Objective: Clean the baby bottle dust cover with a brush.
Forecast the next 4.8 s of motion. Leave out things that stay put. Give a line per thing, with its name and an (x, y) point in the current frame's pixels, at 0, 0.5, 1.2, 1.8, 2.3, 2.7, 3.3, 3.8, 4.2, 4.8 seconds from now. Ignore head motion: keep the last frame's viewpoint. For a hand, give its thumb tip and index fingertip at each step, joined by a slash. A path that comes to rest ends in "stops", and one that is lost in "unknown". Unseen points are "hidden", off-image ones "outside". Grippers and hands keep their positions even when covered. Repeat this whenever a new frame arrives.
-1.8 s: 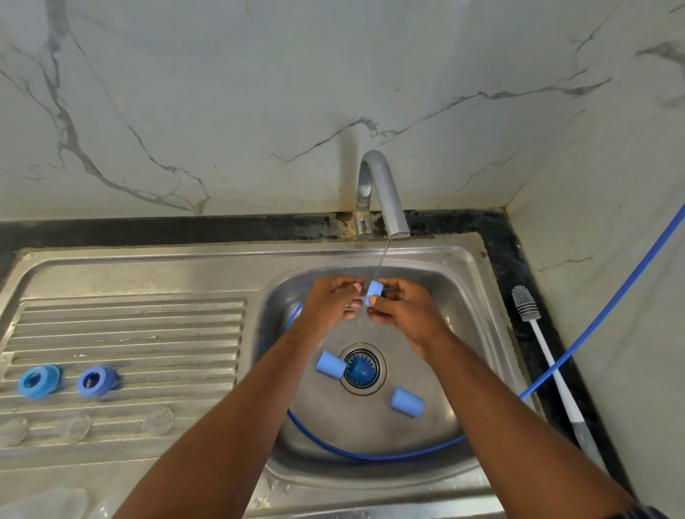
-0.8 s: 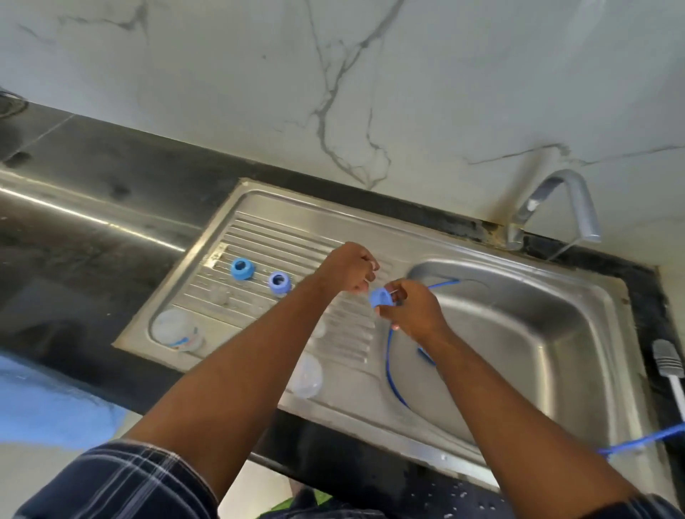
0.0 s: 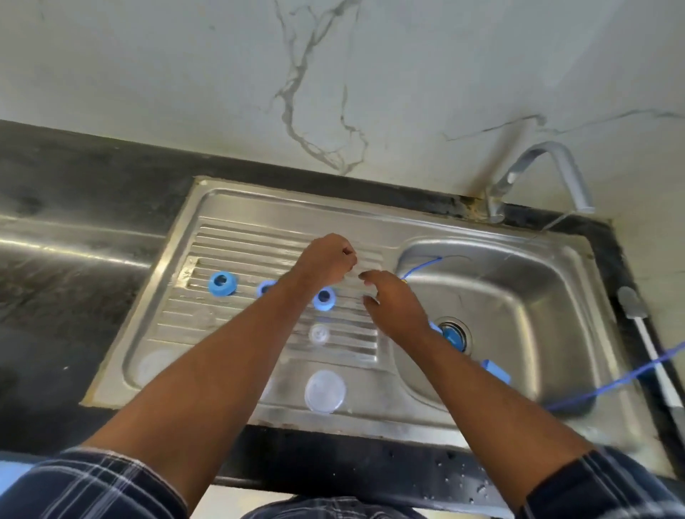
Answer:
blue dome-shaped dust cover: (453, 337) (453, 337) (461, 341) (501, 264) (511, 255) (504, 260) (513, 262) (508, 261) (500, 260) (488, 259)
light blue cylindrical cover: (435, 327) (435, 327) (447, 319) (462, 338) stops
left hand: (349, 261)/(348, 269) (452, 297)/(450, 305) (459, 319)/(459, 329) (492, 263)/(490, 259) (512, 247)/(508, 245) (503, 253)/(503, 246) (481, 251)/(484, 255) (479, 249)/(481, 250) (477, 252)/(479, 256) (496, 259)/(488, 256)
right hand: (369, 300)/(362, 277) (483, 348)/(470, 338) (470, 346)/(470, 342) (512, 249)/(497, 259) (516, 266)/(517, 244) (514, 253)/(506, 250) (506, 272)/(517, 249) (502, 270)/(511, 246) (498, 272)/(502, 245) (500, 272)/(500, 248)

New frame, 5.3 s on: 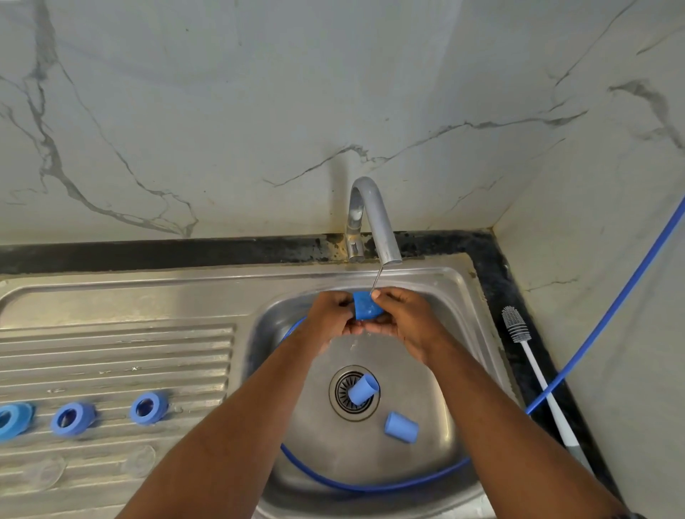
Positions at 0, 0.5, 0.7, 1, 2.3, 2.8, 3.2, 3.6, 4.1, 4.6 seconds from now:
blue dome-shaped dust cover: (367, 305) (368, 301) (363, 309) (370, 303) (372, 351) (441, 390) (490, 414) (467, 418) (481, 434) (375, 377)
white and grey bottle brush: (552, 400) (552, 400) (552, 400) (552, 400) (552, 400) (552, 400) (548, 416) (537, 410) (611, 517) (448, 466)
left hand: (355, 308)/(362, 311) (355, 304)/(360, 294) (347, 299)/(352, 299) (361, 284)/(364, 289) (367, 341)/(370, 344) (450, 378)/(441, 375) (498, 396)/(493, 403) (470, 400)/(468, 398) (478, 422)/(475, 422) (368, 358)/(383, 361)
right hand: (373, 296)/(367, 296) (373, 289)/(362, 297) (363, 316)/(360, 298) (377, 293)/(370, 282) (377, 346)/(375, 348) (493, 399)/(488, 399) (583, 442)/(580, 435) (577, 448)/(581, 448) outside outside

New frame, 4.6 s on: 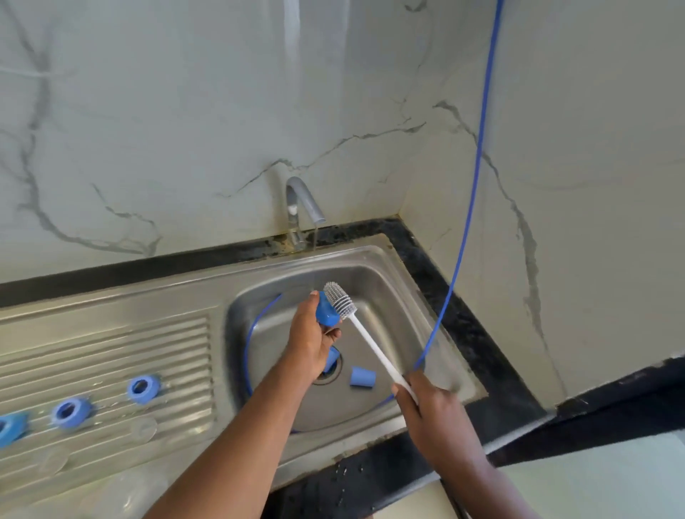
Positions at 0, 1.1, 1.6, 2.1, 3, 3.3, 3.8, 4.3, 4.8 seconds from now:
blue dome-shaped dust cover: (326, 310) (287, 292) (283, 286) (293, 287) (287, 287) (287, 282) (277, 274) (291, 280) (291, 278)
white and grey bottle brush: (394, 373) (354, 343) (356, 354) (358, 347) (351, 344) (352, 345) (356, 353) (357, 343) (361, 348)
left hand: (318, 296)/(330, 299) (275, 281)/(296, 282) (272, 264)/(292, 276) (283, 266)/(301, 275) (272, 273)/(291, 279) (271, 268)/(291, 271) (266, 263)/(287, 269) (283, 258)/(300, 267) (275, 261)/(296, 269)
right hand: (395, 390)/(407, 399) (355, 345)/(367, 349) (363, 355)/(372, 361) (362, 348)/(372, 354) (351, 348)/(362, 350) (354, 348)/(362, 350) (359, 355)/(369, 361) (360, 346)/(373, 352) (366, 348)/(376, 355)

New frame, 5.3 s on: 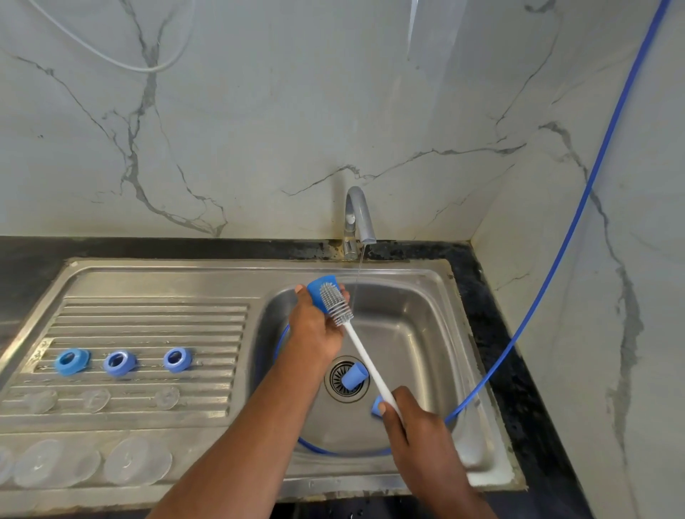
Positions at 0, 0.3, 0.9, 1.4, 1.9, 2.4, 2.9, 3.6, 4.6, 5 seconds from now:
blue dome-shaped dust cover: (321, 291) (325, 292) (322, 287) (327, 286) (317, 297) (297, 301) (301, 286) (306, 296) (303, 298) (298, 296)
white and grey bottle brush: (384, 390) (386, 378) (383, 389) (395, 373) (379, 387) (389, 372) (372, 348) (367, 361) (360, 366) (359, 371)
left hand: (305, 283)/(333, 288) (316, 266)/(338, 278) (304, 267)/(335, 276) (309, 276)/(335, 289) (307, 286)/(334, 302) (288, 285)/(300, 287) (290, 278)/(302, 273) (295, 278)/(307, 287) (299, 273)/(308, 285) (293, 267)/(304, 283)
right hand: (383, 405)/(388, 413) (382, 395)/(393, 406) (380, 409)/(383, 420) (391, 389)/(398, 407) (373, 401)/(381, 410) (383, 382)/(383, 377) (373, 371)/(373, 356) (370, 370)/(362, 357) (364, 377)/(352, 372) (362, 370)/(346, 379)

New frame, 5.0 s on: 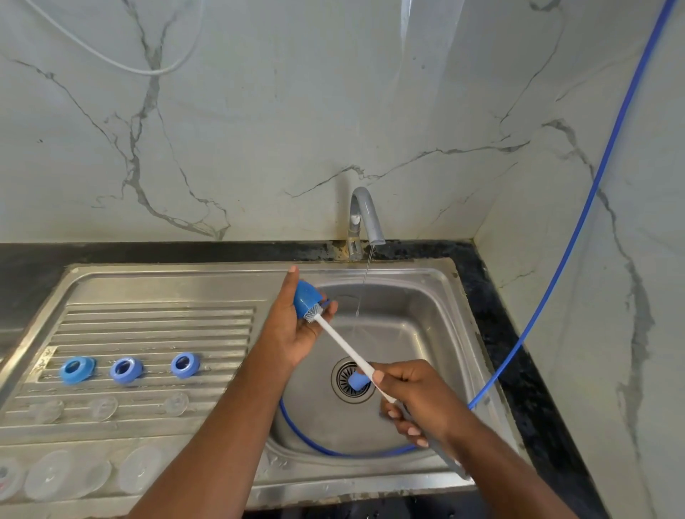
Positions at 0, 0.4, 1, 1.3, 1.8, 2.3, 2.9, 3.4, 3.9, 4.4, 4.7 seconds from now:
blue dome-shaped dust cover: (307, 299) (307, 305) (320, 303) (330, 312) (463, 395) (472, 392) (406, 337) (349, 281) (364, 283) (362, 285) (370, 282)
white and grey bottle brush: (371, 372) (367, 384) (385, 387) (415, 391) (560, 475) (530, 395) (532, 370) stops
left hand: (302, 269)/(312, 285) (305, 276)/(314, 292) (309, 274)/(325, 290) (325, 285)/(337, 297) (470, 385)/(471, 384) (477, 382)/(481, 388) (398, 329)/(410, 336) (340, 275)/(347, 274) (353, 281)/(357, 275) (349, 278)/(357, 281) (357, 279)/(368, 285)
right hand: (376, 372)/(361, 382) (374, 380)/(357, 395) (388, 376)/(373, 407) (421, 393)/(424, 417) (562, 481)/(570, 507) (532, 417)/(537, 405) (494, 364)/(494, 366) (349, 276)/(348, 270) (361, 292)/(355, 269) (352, 277)/(360, 277) (363, 294)/(368, 270)

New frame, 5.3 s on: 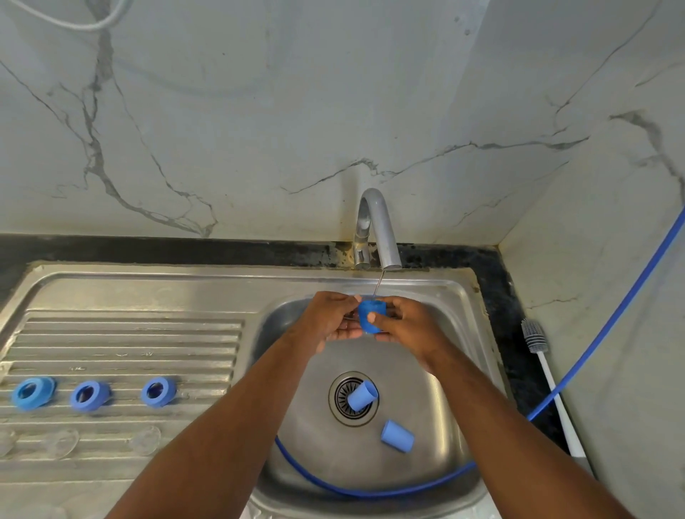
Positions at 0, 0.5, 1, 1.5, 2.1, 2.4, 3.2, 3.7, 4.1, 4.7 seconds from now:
blue dome-shaped dust cover: (372, 315) (378, 295) (370, 306) (370, 313) (375, 305) (367, 309) (375, 311) (371, 326) (364, 340) (169, 340)
left hand: (360, 296)/(364, 304) (341, 295)/(348, 299) (342, 304)/(352, 307) (356, 313)/(362, 313) (364, 309)/(362, 300) (360, 310)/(359, 308) (367, 311)/(363, 306) (355, 317)/(360, 316) (338, 323)/(345, 326) (134, 321)/(143, 327)
right hand: (370, 320)/(373, 308) (363, 314)/(373, 287) (360, 322)/(366, 295) (363, 316)/(367, 308) (381, 290)/(374, 294) (364, 321)/(364, 302) (377, 308)/(373, 296) (371, 323)/(370, 317) (362, 340)/(363, 325) (172, 356)/(170, 325)

